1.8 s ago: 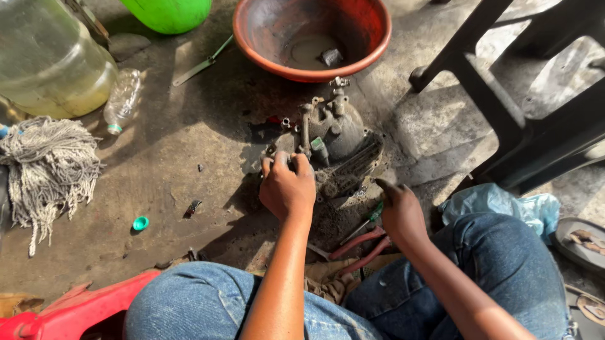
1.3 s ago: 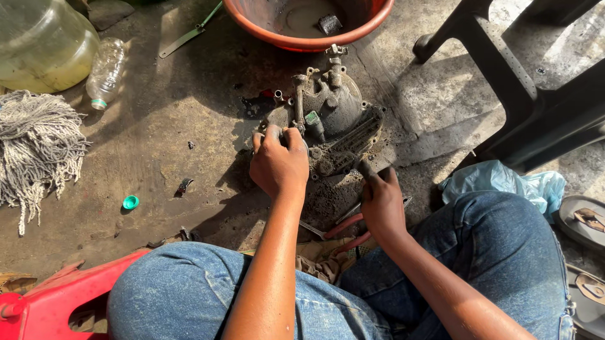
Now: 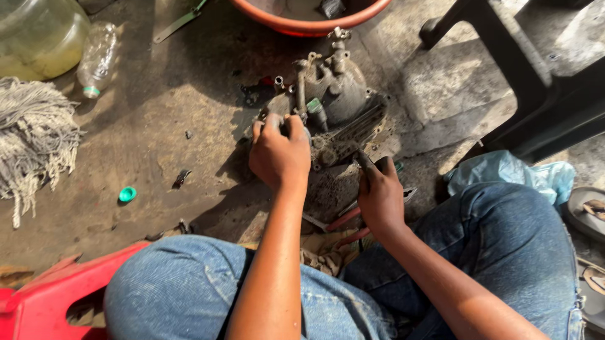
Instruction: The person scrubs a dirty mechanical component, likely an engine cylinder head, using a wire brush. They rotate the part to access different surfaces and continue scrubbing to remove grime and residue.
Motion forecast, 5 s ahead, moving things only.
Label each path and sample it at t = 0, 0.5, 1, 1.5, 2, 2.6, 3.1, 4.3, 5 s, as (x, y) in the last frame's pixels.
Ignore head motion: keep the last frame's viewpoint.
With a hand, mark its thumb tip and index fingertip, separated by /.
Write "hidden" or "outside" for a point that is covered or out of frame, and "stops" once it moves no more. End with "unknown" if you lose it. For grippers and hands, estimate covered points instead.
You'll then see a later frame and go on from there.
small dark scrubbing tool: (361, 157) (358, 159) (341, 171) (353, 161) (360, 163) (346, 168) (371, 152) (347, 168) (360, 144)
right hand: (363, 180)/(360, 162) (362, 177)/(353, 155) (355, 186)/(338, 164) (357, 176)/(348, 157) (365, 168)/(365, 170) (357, 172)/(361, 177) (368, 148)/(376, 168) (352, 168)/(356, 175) (361, 149)/(370, 166)

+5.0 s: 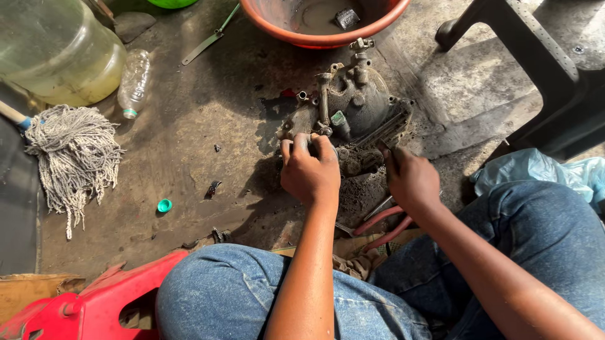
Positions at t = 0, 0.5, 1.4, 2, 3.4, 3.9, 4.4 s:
grimy metal engine casing: (344, 123) (345, 123) (342, 120) (340, 123) (341, 121) (342, 124) (340, 141)
small dark scrubbing tool: (384, 149) (392, 148) (376, 161) (362, 169) (368, 163) (361, 164) (420, 128)
right hand: (386, 155)/(395, 170) (392, 153)/(389, 143) (382, 164)/(384, 168) (367, 169)/(368, 173) (372, 164)/(373, 172) (367, 163)/(366, 164) (425, 126)/(422, 135)

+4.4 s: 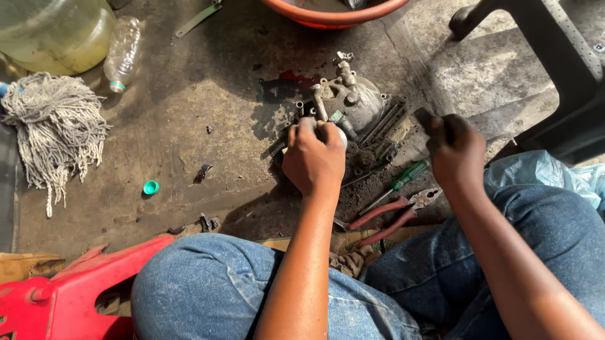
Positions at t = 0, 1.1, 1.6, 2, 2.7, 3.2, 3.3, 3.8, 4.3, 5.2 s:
grimy metal engine casing: (342, 129) (345, 129) (343, 126) (346, 130) (343, 127) (340, 127) (341, 122) (344, 126) (344, 134) (387, 114)
small dark scrubbing tool: (426, 121) (392, 141) (390, 159) (412, 140) (451, 121) (427, 120) (421, 117) (403, 99) (421, 108) (444, 118)
left hand: (320, 122)/(316, 128) (339, 119)/(328, 121) (322, 111)/(321, 107) (313, 111)/(313, 110) (277, 117)/(277, 116) (290, 115)/(285, 127) (333, 128)/(291, 128) (341, 128)/(315, 120) (328, 115)/(300, 108) (301, 100)/(290, 93)
right hand: (432, 119)/(428, 129) (393, 150)/(393, 155) (384, 161)/(385, 161) (403, 147)/(400, 151) (452, 115)/(441, 122) (430, 119)/(424, 121) (426, 113)/(423, 115) (409, 98)/(409, 98) (425, 100)/(425, 101) (471, 100)/(457, 93)

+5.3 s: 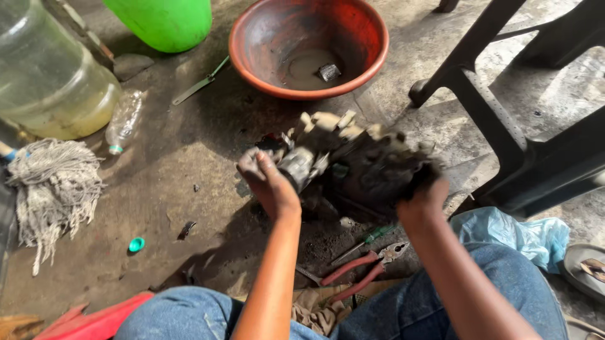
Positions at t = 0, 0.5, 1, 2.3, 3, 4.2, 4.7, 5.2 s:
grimy metal engine casing: (350, 170) (348, 182) (335, 180) (360, 178) (350, 170) (352, 165) (338, 170) (341, 172)
small dark scrubbing tool: (404, 166) (415, 176) (391, 178) (408, 126) (491, 129) (400, 157) (399, 157) (379, 206)
left hand: (256, 153)/(257, 150) (279, 160)/(271, 158) (279, 168)/(272, 166) (355, 192)/(334, 149) (343, 178)/(313, 149) (329, 183)/(303, 138) (313, 158)/(284, 127) (314, 160)/(291, 149)
right hand: (430, 159)/(417, 154) (416, 181)/(407, 181) (400, 183)/(387, 175) (417, 125)/(408, 125) (501, 131)/(492, 135) (412, 156)/(405, 151) (406, 156)/(397, 156) (384, 202)/(385, 205)

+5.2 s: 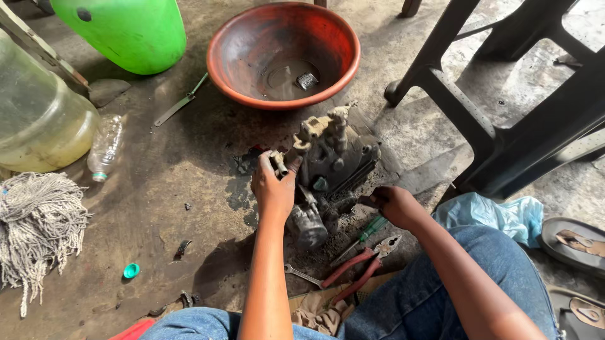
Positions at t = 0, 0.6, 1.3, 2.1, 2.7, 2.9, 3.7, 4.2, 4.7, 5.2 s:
grimy metal engine casing: (326, 172) (317, 151) (319, 150) (321, 150) (319, 152) stops
small dark scrubbing tool: (369, 201) (348, 187) (354, 185) (367, 189) (366, 177) (364, 177) (360, 185) (361, 183) (363, 177) (357, 186)
left hand: (298, 164)/(273, 155) (293, 141)/(263, 133) (290, 139)/(262, 133) (292, 136)/(265, 132) stops
right hand: (373, 196)/(374, 199) (360, 187)/(353, 189) (367, 190)/(365, 187) (373, 194)/(368, 184) (369, 182)/(358, 176) (372, 183)/(362, 176) (362, 187)/(355, 182) (362, 185)/(357, 181) (366, 179)/(361, 178) (359, 187)/(357, 185)

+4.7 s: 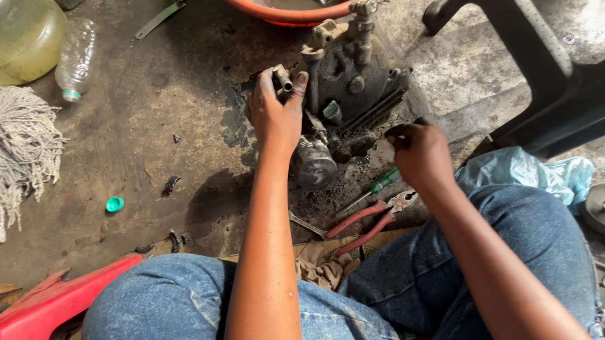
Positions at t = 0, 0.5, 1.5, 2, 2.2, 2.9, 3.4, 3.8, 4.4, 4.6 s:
small dark scrubbing tool: (389, 135) (382, 145) (368, 150) (376, 142) (371, 144) (368, 149) (363, 147) (361, 150) (367, 146) (361, 148)
right hand: (393, 138)/(387, 137) (383, 147)/(381, 144) (371, 157)/(364, 151) (387, 149)/(379, 144) (381, 150)/(373, 143) (373, 156)/(362, 150) (367, 154)/(358, 147) (366, 148)/(363, 142) (380, 142)/(375, 136) (372, 145)/(368, 142)

